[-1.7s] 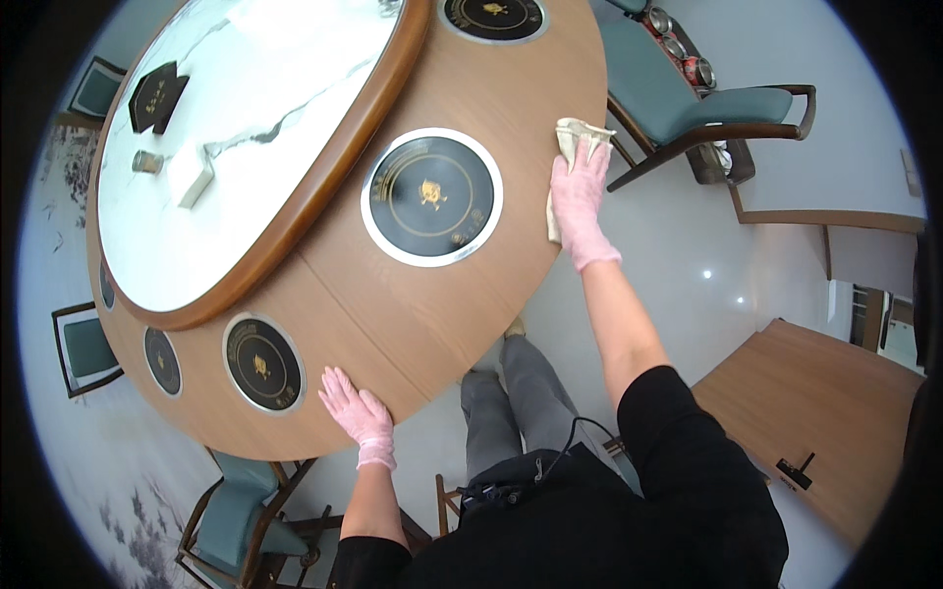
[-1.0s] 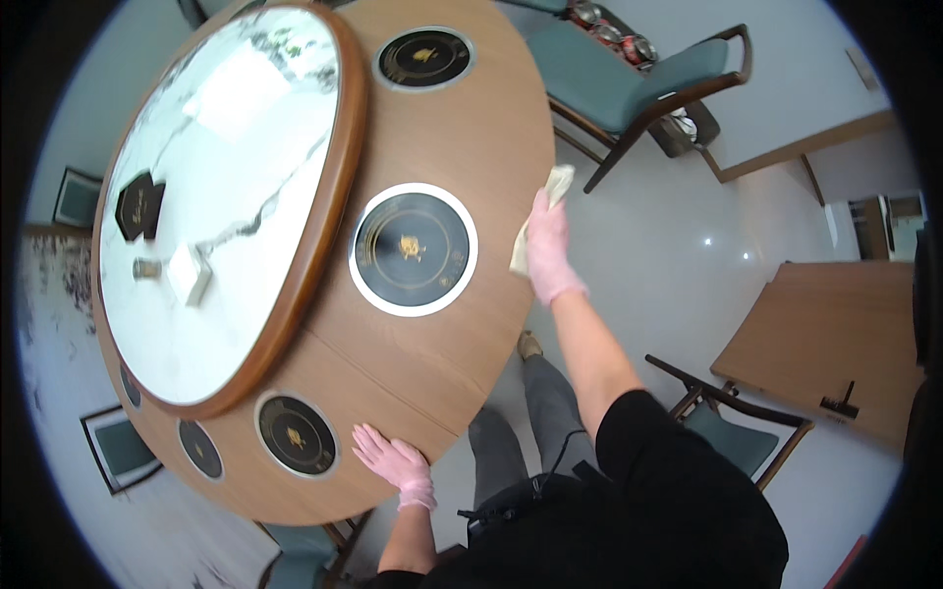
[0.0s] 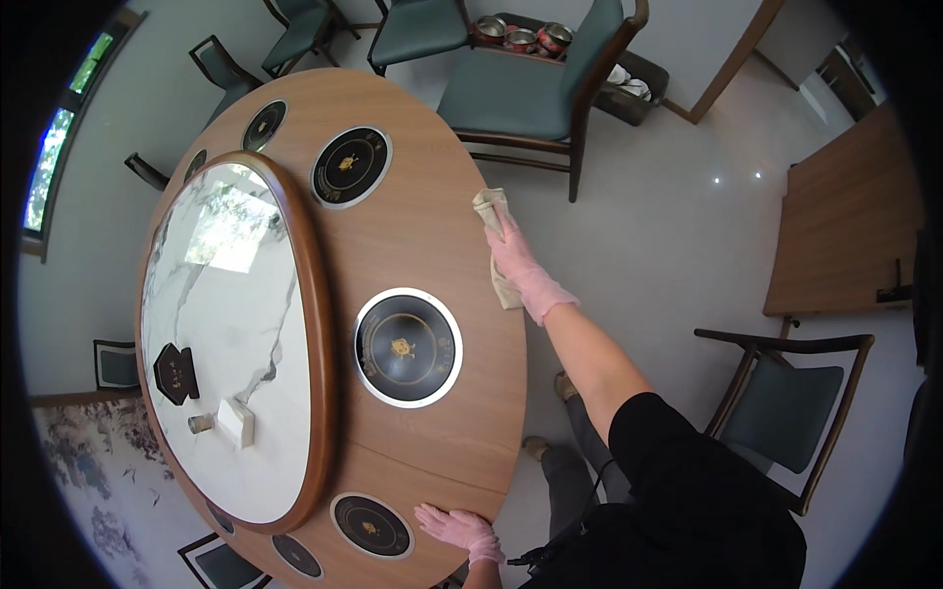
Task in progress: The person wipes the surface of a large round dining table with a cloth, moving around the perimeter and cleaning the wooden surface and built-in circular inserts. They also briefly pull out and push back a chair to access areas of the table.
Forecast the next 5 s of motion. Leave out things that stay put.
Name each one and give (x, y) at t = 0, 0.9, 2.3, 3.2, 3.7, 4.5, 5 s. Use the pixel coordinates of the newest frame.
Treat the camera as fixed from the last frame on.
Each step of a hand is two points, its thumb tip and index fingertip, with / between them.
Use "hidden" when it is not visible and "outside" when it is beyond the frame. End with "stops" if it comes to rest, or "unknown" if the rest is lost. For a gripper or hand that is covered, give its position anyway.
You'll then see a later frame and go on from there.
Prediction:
cream cleaning cloth: (497, 233) (507, 266) (516, 348) (514, 305) (509, 435) (505, 446) (522, 371)
right hand: (484, 228)/(493, 198) (497, 272)/(504, 237) (507, 358)/(516, 325) (503, 315)/(511, 280) (497, 446)/(509, 416) (493, 456)/(510, 427) (512, 377)/(525, 344)

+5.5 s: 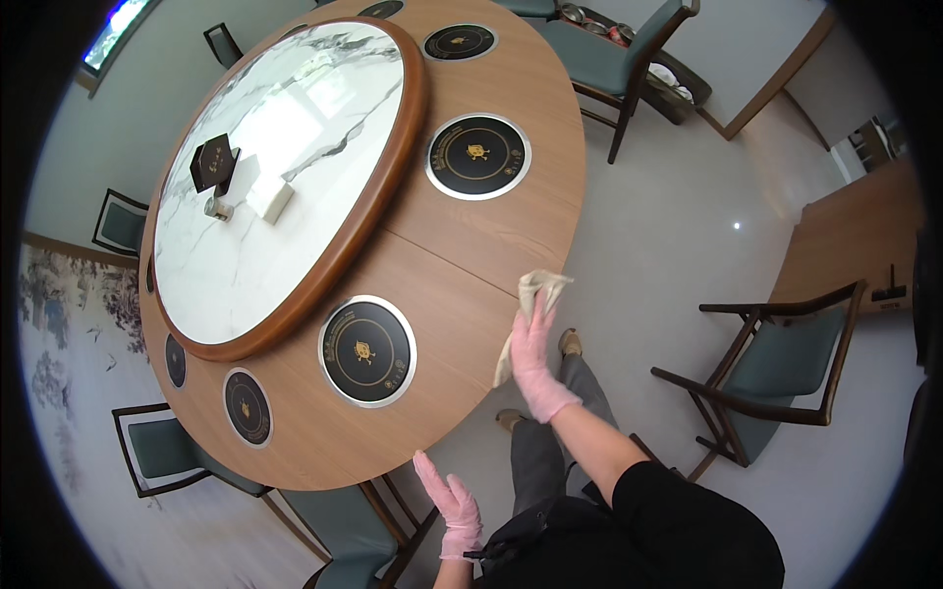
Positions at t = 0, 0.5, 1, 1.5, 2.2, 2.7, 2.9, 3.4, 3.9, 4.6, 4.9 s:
cream cleaning cloth: (532, 309) (563, 215) (518, 298) (428, 246) (502, 297) (422, 275) (479, 315) (426, 288) (453, 305) (434, 265) (468, 349)
left hand: (453, 478)/(422, 455) (429, 453)/(396, 436) (395, 420)/(367, 428) (400, 420)/(368, 430) unknown
right hand: (518, 313)/(541, 286) (548, 226)/(564, 198) (513, 335)/(501, 299) (411, 274)/(394, 246) (505, 337)/(473, 316) (413, 309)/(391, 284) (485, 357)/(452, 334) (421, 322)/(395, 301) (454, 344)/(421, 321) (423, 298)/(401, 272) (463, 387)/(435, 357)

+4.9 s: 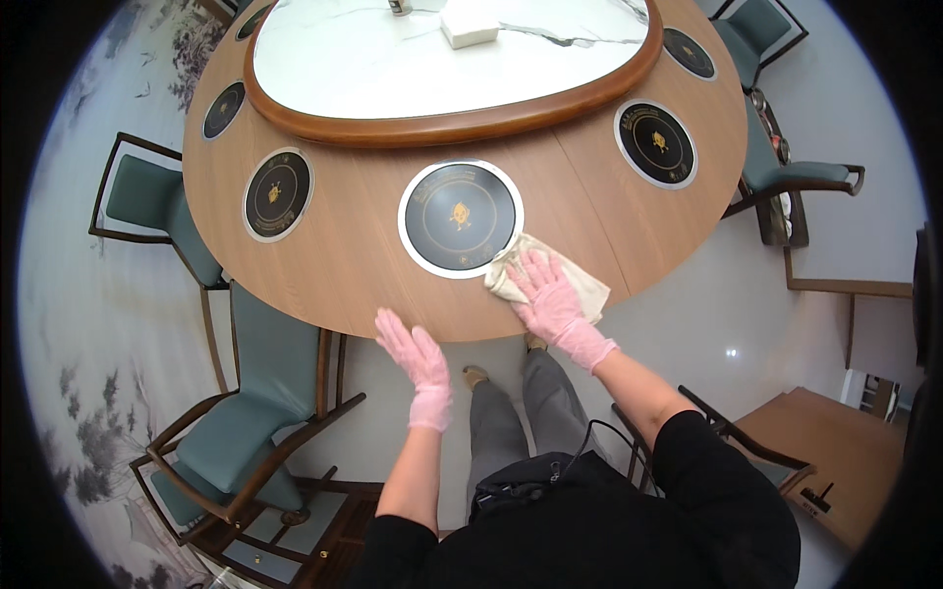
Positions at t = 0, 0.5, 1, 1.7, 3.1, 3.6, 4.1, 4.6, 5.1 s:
cream cleaning cloth: (544, 280) (412, 296) (574, 284) (458, 307) (458, 190) (466, 260) (509, 214) (455, 221) (526, 262)
left hand: (419, 328)/(388, 311) (388, 409)/(358, 388) unknown
right hand: (514, 308)/(510, 266) (383, 328)/(373, 292) (544, 313)/(539, 272) (434, 332)/(432, 292) (428, 206)/(424, 172) (449, 301)/(424, 270) (481, 237)/(478, 198) (428, 249)/(420, 210) (503, 295)/(492, 254)

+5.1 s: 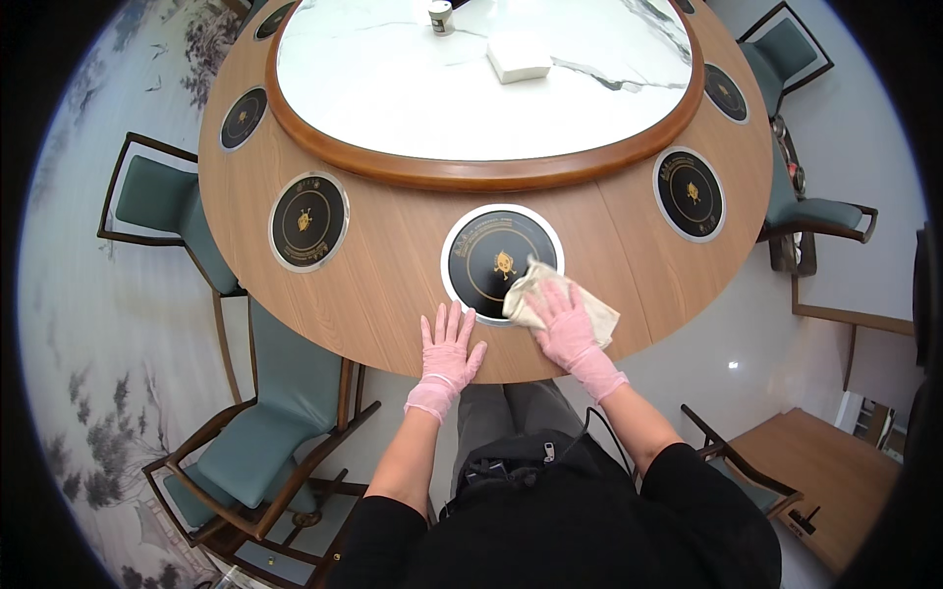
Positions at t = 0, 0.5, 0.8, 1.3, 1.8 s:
cream cleaning cloth: (558, 303) (507, 242) (498, 295) (555, 258) (475, 279)
right hand: (534, 333)/(526, 293) (476, 260)/(479, 221) (473, 325)/(458, 290) (526, 274)/(531, 234) (453, 309)/(437, 276)

